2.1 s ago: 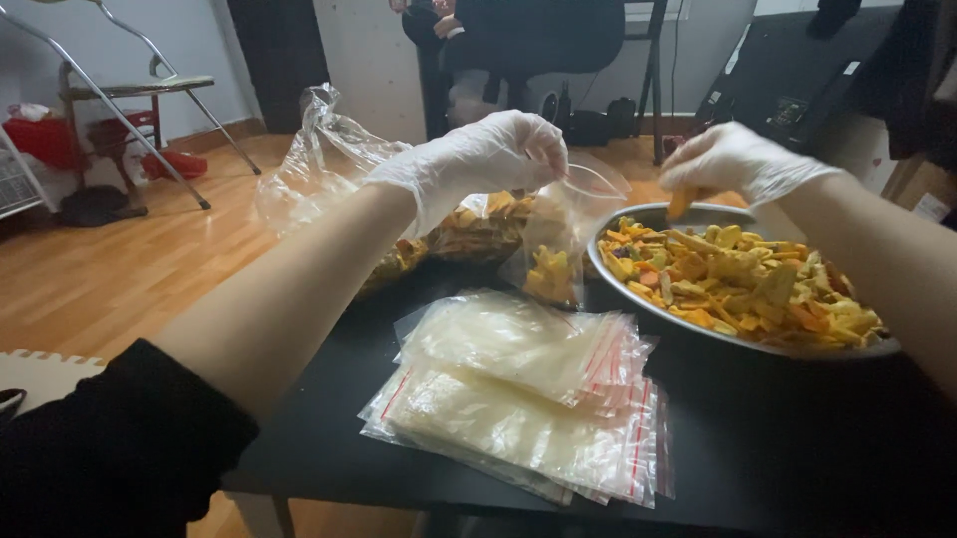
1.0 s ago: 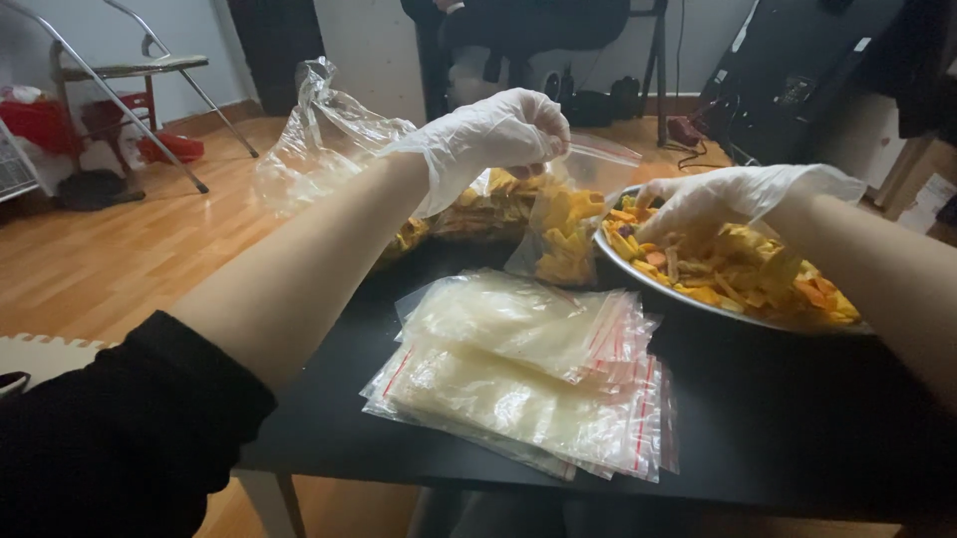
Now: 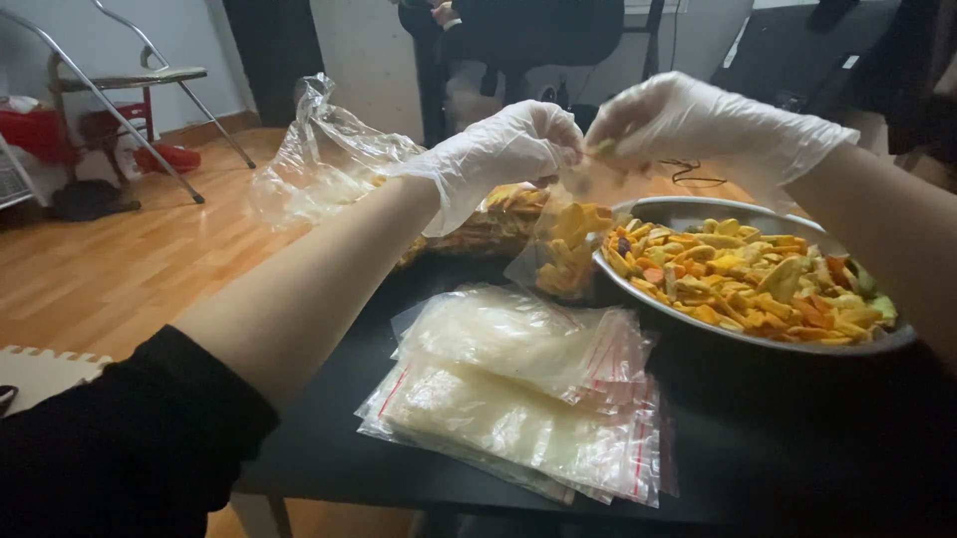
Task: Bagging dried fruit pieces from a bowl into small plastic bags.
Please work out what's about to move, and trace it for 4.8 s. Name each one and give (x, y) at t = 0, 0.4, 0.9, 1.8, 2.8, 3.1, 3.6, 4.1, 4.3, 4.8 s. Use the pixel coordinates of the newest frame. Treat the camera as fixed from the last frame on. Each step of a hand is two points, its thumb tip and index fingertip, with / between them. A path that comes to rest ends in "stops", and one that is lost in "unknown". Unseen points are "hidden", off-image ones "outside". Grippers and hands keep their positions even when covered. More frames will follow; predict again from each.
small clear zip bag of dried fruit: (571, 232) (571, 234) (569, 209) (561, 223) (589, 229) (588, 229) (588, 229) (579, 235) (577, 238) (582, 232)
handful of dried fruit pieces: (604, 152) (573, 233) hidden hidden hidden hidden hidden hidden hidden hidden
left hand: (580, 159)/(584, 163) (561, 166)/(586, 164) (552, 150)/(568, 144) (559, 142)/(565, 150) (591, 147)/(614, 153) (606, 140)/(612, 151) (599, 160)/(619, 147) (583, 164)/(592, 166) (582, 165)/(589, 170) (579, 157)/(585, 159)
right hand: (602, 156)/(584, 157) (590, 150)/(579, 120) (637, 135)/(620, 122) (652, 246)/(642, 237) (649, 154)/(624, 158) (672, 177)/(664, 187) (639, 181)/(603, 165) (634, 244)/(633, 248) (641, 245)/(640, 241) (674, 204)/(663, 194)

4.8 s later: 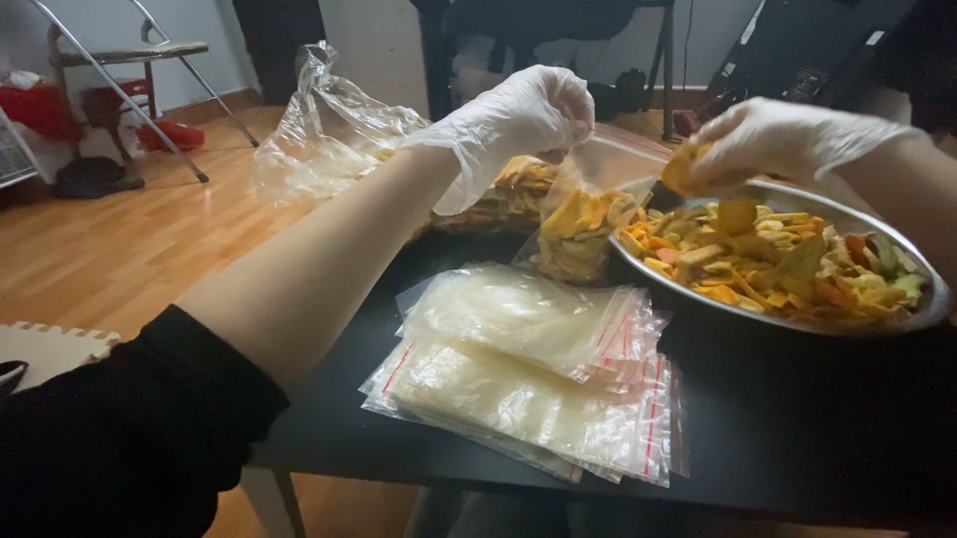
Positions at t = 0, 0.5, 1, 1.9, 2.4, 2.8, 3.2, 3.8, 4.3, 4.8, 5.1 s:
small clear zip bag of dried fruit: (591, 208) (596, 210) (591, 209) (595, 183) (588, 216) (576, 219) (575, 227) stops
handful of dried fruit pieces: (686, 169) (649, 123) (609, 186) hidden hidden hidden hidden hidden hidden hidden hidden
left hand: (589, 129)/(596, 130) (608, 130)/(610, 126) (596, 126)/(604, 127) (617, 229)/(618, 190) (606, 231)/(618, 203) (597, 239)/(613, 207) (595, 224)/(611, 210) (594, 227)/(609, 218) (593, 230)/(609, 217) (607, 224)/(604, 220) (603, 224)/(601, 220)
right hand: (688, 180)/(676, 170) (648, 143)/(642, 134) (640, 128)/(631, 114) (611, 141)/(595, 151) (606, 171)/(598, 160) (610, 163)/(606, 169) (622, 164)/(616, 170) (616, 167)/(614, 178) (615, 171)/(618, 180) (613, 165)/(611, 174) (621, 155)/(615, 170)

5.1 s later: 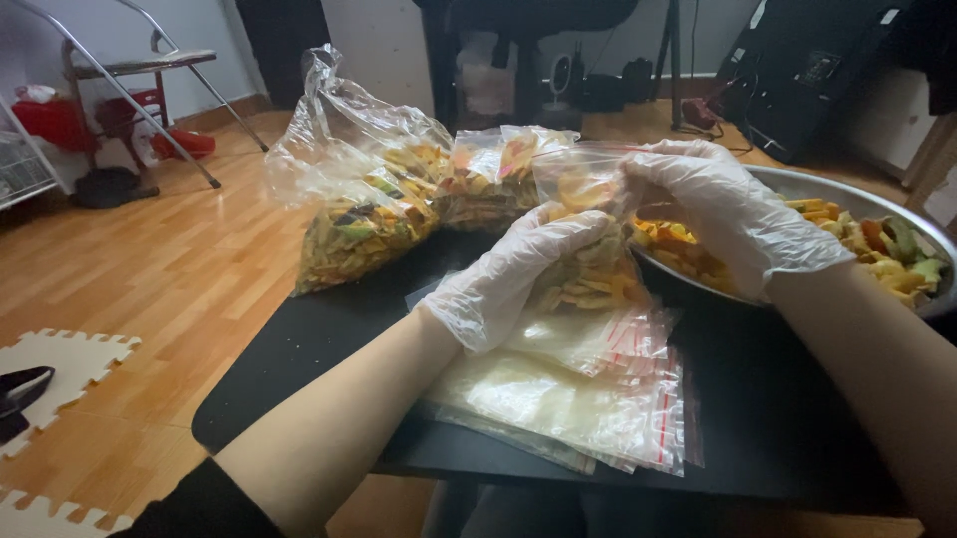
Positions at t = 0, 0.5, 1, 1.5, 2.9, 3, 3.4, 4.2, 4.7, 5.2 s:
small clear zip bag of dried fruit: (586, 224) (585, 206) (580, 171) (583, 186) (592, 206) (591, 211) (569, 197) (558, 203) (554, 212) (555, 204)
left hand: (612, 216)/(609, 212) (598, 198)/(617, 170) (582, 203)/(594, 181) (586, 195)/(597, 169) (572, 182)/(577, 196) (579, 175)/(581, 188) (569, 164)/(568, 171) (535, 138)/(531, 135) (590, 143)/(594, 129) (577, 146)/(580, 136)
right hand: (629, 146)/(623, 161) (602, 185)/(590, 187) (586, 200)/(568, 180) (594, 185)/(592, 189) (606, 148)/(606, 166) (605, 146)/(607, 154) (579, 105)/(586, 116) (592, 126)/(594, 129) (580, 125)/(582, 129) (563, 134)/(568, 131)

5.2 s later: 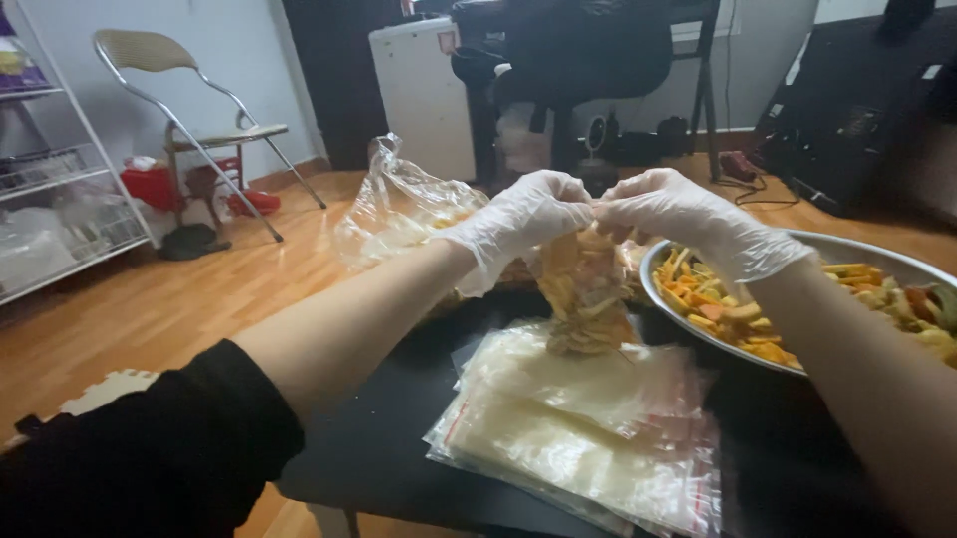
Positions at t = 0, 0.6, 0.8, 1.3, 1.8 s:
left hand: (602, 230)/(605, 221) (587, 219)/(590, 219) (570, 218)/(578, 226) (543, 220)/(547, 225) (538, 222)/(548, 229)
right hand: (591, 217)/(596, 214) (604, 226)/(601, 220) (617, 222)/(617, 231) (632, 218)/(632, 230) (627, 218)/(625, 228)

